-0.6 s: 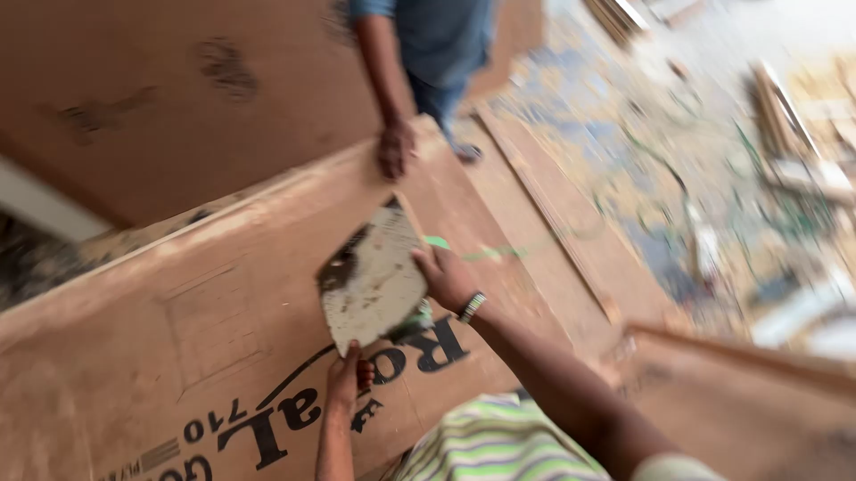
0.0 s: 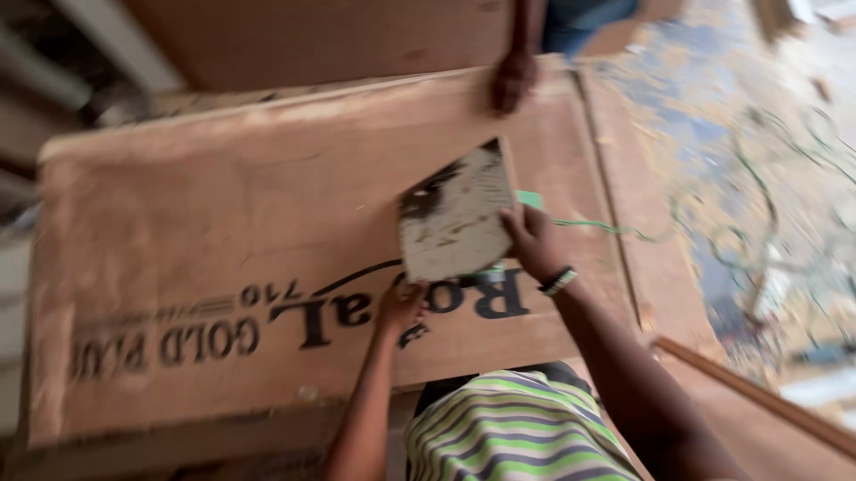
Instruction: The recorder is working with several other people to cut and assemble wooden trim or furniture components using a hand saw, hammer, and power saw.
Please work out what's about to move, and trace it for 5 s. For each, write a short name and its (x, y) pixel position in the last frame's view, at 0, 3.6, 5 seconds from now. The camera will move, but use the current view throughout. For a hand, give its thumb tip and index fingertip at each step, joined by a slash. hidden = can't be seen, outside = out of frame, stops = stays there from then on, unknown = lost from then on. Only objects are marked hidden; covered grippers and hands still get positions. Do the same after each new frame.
green power saw with metal base plate: (459, 216) hidden outside
bundle of wooden trim strips: (762, 401) outside (463, 299)
left hand: (425, 283)/(423, 292) (411, 188)/(416, 174) (587, 305)/(565, 269)
right hand: (504, 210)/(500, 220) outside (596, 339)/(598, 280)

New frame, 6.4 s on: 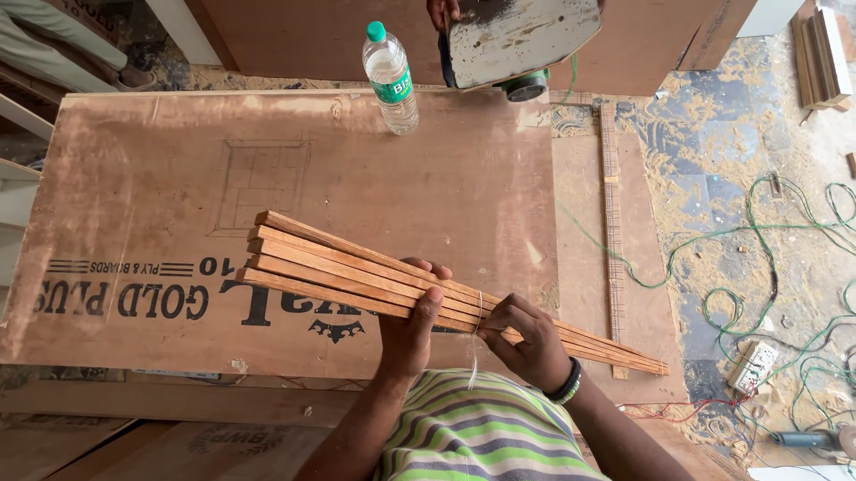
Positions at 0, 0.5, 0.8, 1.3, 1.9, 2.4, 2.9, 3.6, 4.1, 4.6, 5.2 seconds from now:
bundle of wooden trim strips: (435, 297) (432, 302) (433, 301) (435, 301) (462, 298) (469, 300) (467, 299) (465, 299) (471, 303) (474, 300) (428, 307)
left hand: (435, 293)/(428, 269) (439, 301)/(430, 275) (439, 303)/(432, 276) (442, 303)/(434, 277) (448, 288)/(446, 270) (450, 286)/(448, 266) (451, 284)/(447, 264) (450, 285)/(447, 264) (453, 287)/(451, 267) (398, 268)/(388, 230) (224, 265)/(214, 250)
right hand: (481, 333)/(487, 326) (478, 342)/(485, 340) (478, 343)/(485, 337) (480, 344)/(486, 339) (475, 333)/(487, 332) (519, 354)/(529, 296) (517, 344)/(528, 303) (515, 342)/(527, 306) (516, 343)/(530, 314) (517, 336)/(528, 307) (451, 327)/(459, 298)

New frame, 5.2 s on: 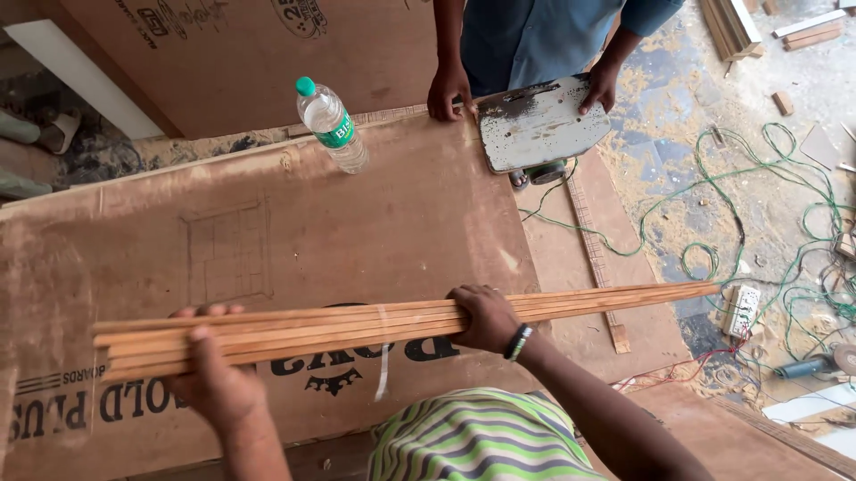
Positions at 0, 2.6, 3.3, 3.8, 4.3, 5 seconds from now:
bundle of wooden trim strips: (421, 321) (198, 328) (214, 322) (226, 313) (204, 322) (198, 319)
left hand: (207, 324)/(193, 311) (101, 351)/(100, 358) (109, 349)/(106, 352) (83, 349)/(84, 357) (63, 366)/(73, 367) (42, 374)/(51, 377)

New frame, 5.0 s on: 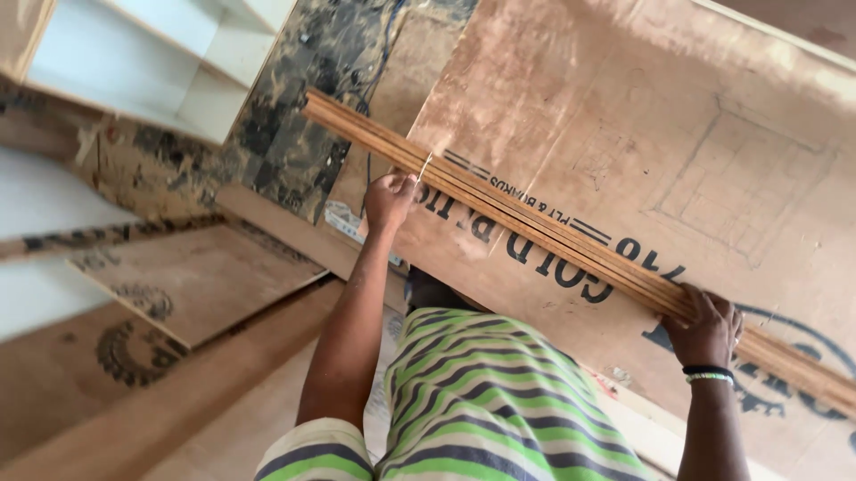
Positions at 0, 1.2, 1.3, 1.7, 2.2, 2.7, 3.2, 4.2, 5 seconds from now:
bundle of wooden trim strips: (595, 258) (566, 244) (576, 240) (594, 257) (576, 252) (544, 236) (520, 217) (581, 251) (610, 258)
chisel with blue and red handle: hidden hidden hidden hidden hidden hidden hidden outside (559, 146)
left hand: (412, 176)/(407, 180) (343, 107)/(337, 119) (356, 87)/(323, 85) (436, 174)/(417, 130) (438, 179)/(417, 136) (419, 151)/(394, 142) (414, 142)/(391, 140) (418, 84)/(411, 81) (543, 118)/(564, 130)
right hand: (660, 320)/(685, 287) (568, 267)/(599, 238) (550, 255)/(590, 217) (553, 253)/(587, 224) (567, 236)/(590, 229) (555, 228)/(565, 229) (557, 224)/(569, 224) (559, 222)/(570, 221) (582, 272)/(597, 258)

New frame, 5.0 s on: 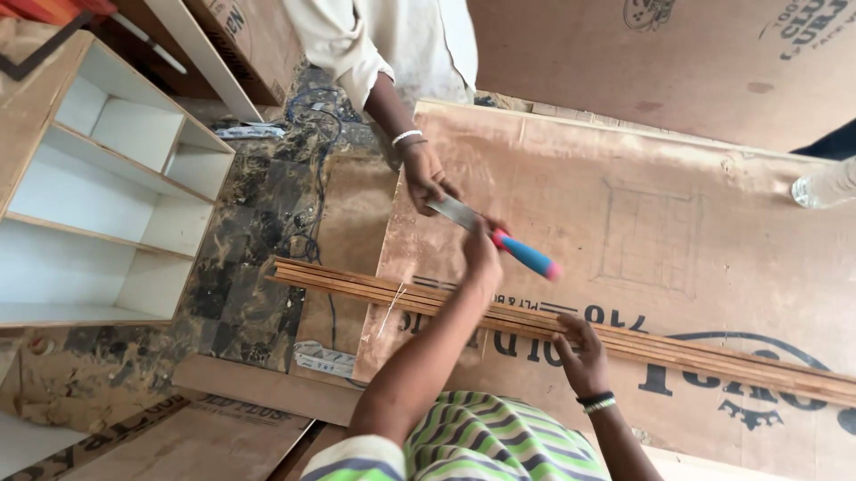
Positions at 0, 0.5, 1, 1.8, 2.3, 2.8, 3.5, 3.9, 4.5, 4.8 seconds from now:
bundle of wooden trim strips: (575, 331) (575, 331) (534, 303) (499, 282) (489, 280) (485, 277) (483, 278) (481, 282) (490, 287) (547, 294)
chisel with blue and red handle: (498, 238) (549, 313) (479, 301) (424, 228) (389, 236) (389, 224) (391, 226) (389, 232) (394, 241) (534, 234)
left hand: (476, 217)/(496, 223) (537, 297)/(549, 304) (406, 251)/(386, 235) (399, 263)/(375, 259) (396, 264)/(372, 258) (394, 261)/(370, 258) (393, 262)/(370, 257) stops
right hand: (554, 335)/(561, 318) (533, 317)/(538, 304) (480, 300)/(488, 299) (427, 234)/(424, 250) (391, 243)/(395, 258) (391, 229)/(394, 249) (397, 230)/(399, 250) (398, 237)/(403, 255) (392, 242)/(399, 260) (567, 272)/(551, 288)

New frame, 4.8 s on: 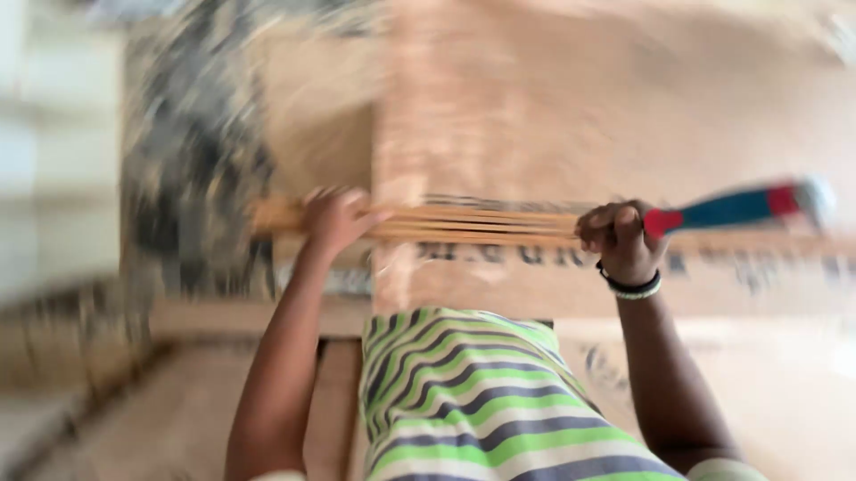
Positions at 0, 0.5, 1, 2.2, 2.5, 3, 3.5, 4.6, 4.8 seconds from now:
bundle of wooden trim strips: (588, 230) (659, 267) (661, 260) (784, 274) (786, 272) (776, 276) (778, 273) (695, 258) (696, 258)
chisel with blue and red handle: (658, 222) outside outside outside outside outside outside (690, 292) (706, 288)
left hand: (389, 216)/(363, 206) (603, 291)/(619, 244) (539, 267)/(542, 230) (760, 291)/(767, 241) (764, 289)/(769, 240) (760, 278)/(749, 254) (767, 275)/(757, 252) (638, 277)/(648, 258) (649, 268)/(647, 255)
right hand: (632, 216)/(604, 231) outside/(841, 383) outside outside outside outside outside (698, 303)/(697, 287) (711, 297)/(715, 283)

